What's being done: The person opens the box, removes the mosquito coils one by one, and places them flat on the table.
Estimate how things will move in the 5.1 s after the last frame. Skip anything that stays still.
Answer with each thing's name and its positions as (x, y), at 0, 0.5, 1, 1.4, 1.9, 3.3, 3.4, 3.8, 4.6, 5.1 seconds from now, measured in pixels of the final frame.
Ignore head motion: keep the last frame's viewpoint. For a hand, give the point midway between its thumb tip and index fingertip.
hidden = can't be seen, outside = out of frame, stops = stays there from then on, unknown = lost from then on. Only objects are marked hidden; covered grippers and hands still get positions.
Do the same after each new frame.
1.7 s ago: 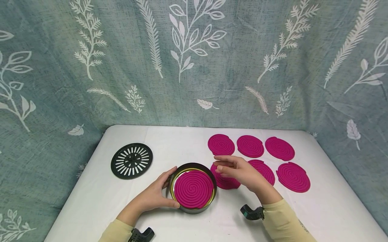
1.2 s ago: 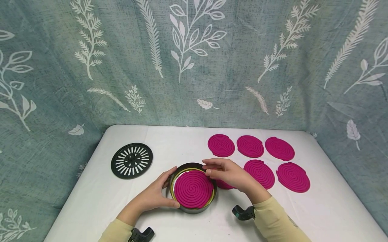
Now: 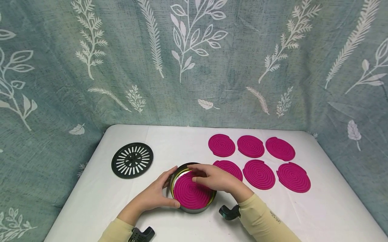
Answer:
magenta spiral mosquito coil: (193, 190) (192, 191) (192, 190) (192, 190) (192, 190) (193, 186) (193, 185) (197, 181) (208, 181) (215, 183)
right hand: (194, 171) (194, 169) (197, 163) (197, 163) (198, 163) (204, 171) (204, 170) (209, 167) (222, 168) (229, 170)

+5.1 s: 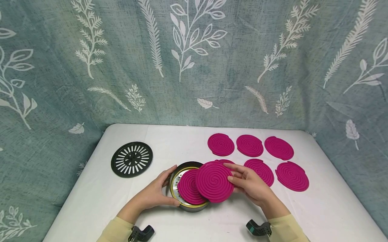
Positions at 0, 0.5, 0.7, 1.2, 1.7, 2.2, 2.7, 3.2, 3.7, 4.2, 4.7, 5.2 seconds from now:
magenta spiral mosquito coil: (215, 182) (223, 185) (228, 185) (234, 188) (239, 192) (236, 204) (233, 211) stops
right hand: (229, 169) (238, 173) (243, 174) (250, 177) (254, 181) (250, 188) (245, 194) (247, 193) (251, 190) (252, 190) (252, 188) (250, 184)

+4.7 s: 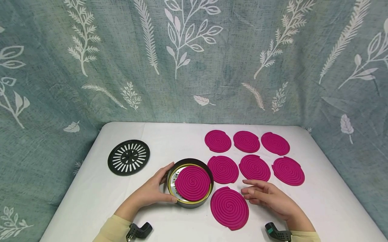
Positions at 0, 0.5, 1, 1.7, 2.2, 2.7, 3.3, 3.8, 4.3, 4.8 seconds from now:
right hand: (249, 184) (246, 180) (231, 166) (198, 164) (189, 166) (187, 167) (188, 163) (191, 159) (193, 160) (195, 162)

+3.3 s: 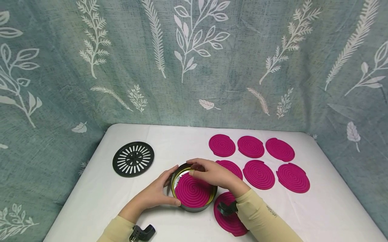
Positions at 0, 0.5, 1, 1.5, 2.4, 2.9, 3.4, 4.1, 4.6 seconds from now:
magenta spiral mosquito coil: (193, 190) (194, 190) (194, 189) (194, 189) (195, 188) (195, 187) (197, 183) (205, 180) (213, 180)
right hand: (193, 166) (196, 162) (198, 163) (200, 166) (205, 173) (207, 170) (210, 168) (220, 167) (228, 167)

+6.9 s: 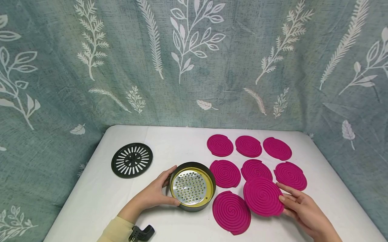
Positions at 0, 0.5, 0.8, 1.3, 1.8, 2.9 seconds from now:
magenta spiral mosquito coil: (264, 197) (271, 204) (273, 209) stops
right hand: (279, 188) (288, 196) (289, 199) (287, 201) (296, 201) (294, 186)

